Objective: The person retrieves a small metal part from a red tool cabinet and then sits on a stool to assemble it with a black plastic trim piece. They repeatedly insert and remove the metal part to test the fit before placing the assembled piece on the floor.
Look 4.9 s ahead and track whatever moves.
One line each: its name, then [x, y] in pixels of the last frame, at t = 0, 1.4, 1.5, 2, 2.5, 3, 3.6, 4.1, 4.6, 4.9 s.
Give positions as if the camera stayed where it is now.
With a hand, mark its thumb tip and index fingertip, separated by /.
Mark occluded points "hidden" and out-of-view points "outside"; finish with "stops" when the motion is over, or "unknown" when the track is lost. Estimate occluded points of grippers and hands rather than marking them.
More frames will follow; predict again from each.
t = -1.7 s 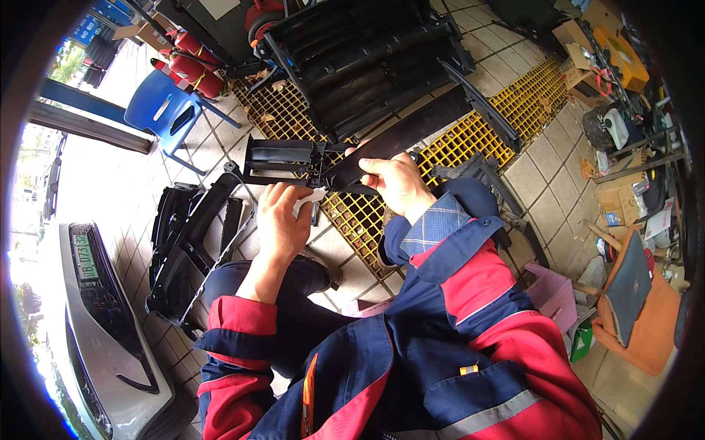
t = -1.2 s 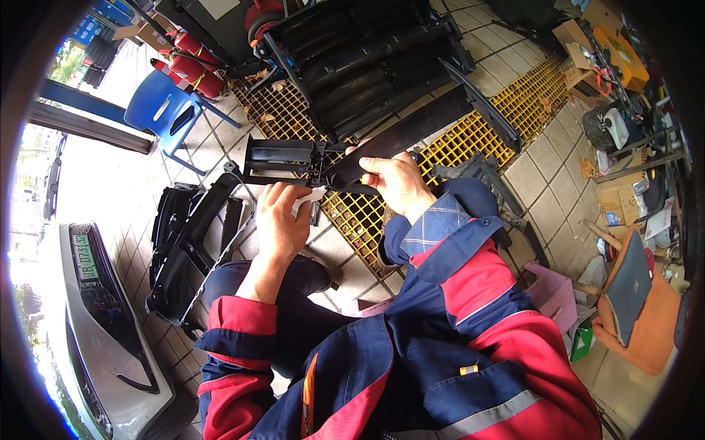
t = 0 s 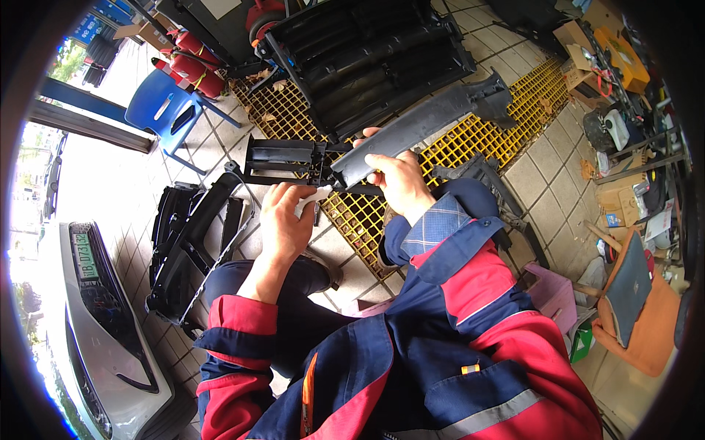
left hand: [310, 204]/[311, 193] [303, 199]/[300, 185] [304, 200]/[300, 185] [303, 200]/[300, 187] stops
right hand: [370, 156]/[366, 133] [376, 138]/[379, 137] [379, 137]/[383, 135] [378, 140]/[381, 137] [369, 155]/[373, 146] [363, 163]/[369, 156] [361, 167]/[364, 158] [362, 167]/[362, 159] [361, 167]/[361, 158] [365, 160]/[366, 151]

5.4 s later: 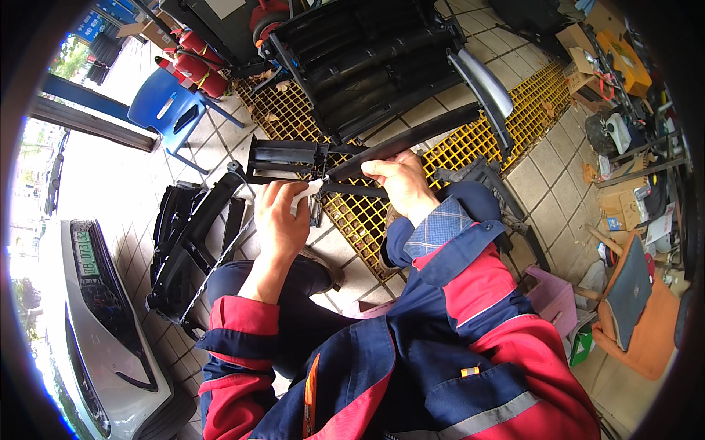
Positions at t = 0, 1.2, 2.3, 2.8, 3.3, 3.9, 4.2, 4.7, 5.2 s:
long black plastic trim piece: [423, 131] [423, 131] [466, 124] [464, 124] [454, 122] [453, 126] [480, 139] [485, 131] [485, 131]
small white glue bottle: [306, 191] [305, 192] [315, 195] [273, 161] [296, 216] [339, 178] [376, 148] [395, 147] [394, 149]
left hand: [301, 198]/[303, 187] [302, 199]/[302, 186] [312, 204]/[307, 193] [271, 172]/[270, 164] [296, 223]/[294, 216] [334, 183]/[336, 176] [373, 153]/[374, 147] [392, 152]/[391, 146] [392, 156]/[390, 147]
right hand: [365, 165]/[367, 154] [367, 163]/[369, 153] [429, 135]/[430, 136] [431, 139]/[433, 137] [430, 148]/[437, 133] [429, 147]/[447, 134] [451, 156]/[473, 148] [455, 142]/[478, 145] [457, 143]/[479, 143]

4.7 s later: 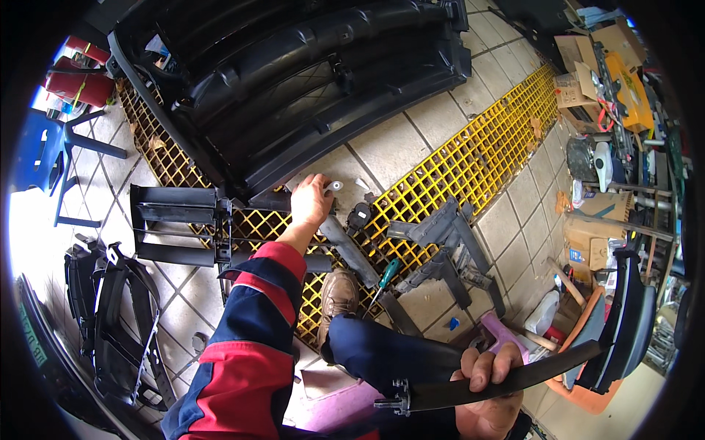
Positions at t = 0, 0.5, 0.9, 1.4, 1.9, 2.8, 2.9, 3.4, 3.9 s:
long black plastic trim piece: [523, 377] [524, 373] [517, 400] [470, 381] [388, 435] outside outside outside outside
small gray metal part: [199, 341] [199, 341] [199, 341] [199, 341] [198, 336] outside outside outside outside
left hand: [329, 192]/[326, 183] [328, 197]/[325, 183] [216, 291]/[211, 297] [213, 367]/[202, 360] [210, 334]/[199, 330] outside/[190, 417] outside/[183, 412] outside/[180, 418] outside/[187, 427]
right hand: [471, 402]/[500, 380] [472, 399]/[503, 376] [472, 414]/[499, 384] [490, 386]/[455, 363] [354, 429]/[345, 378] outside outside outside outside

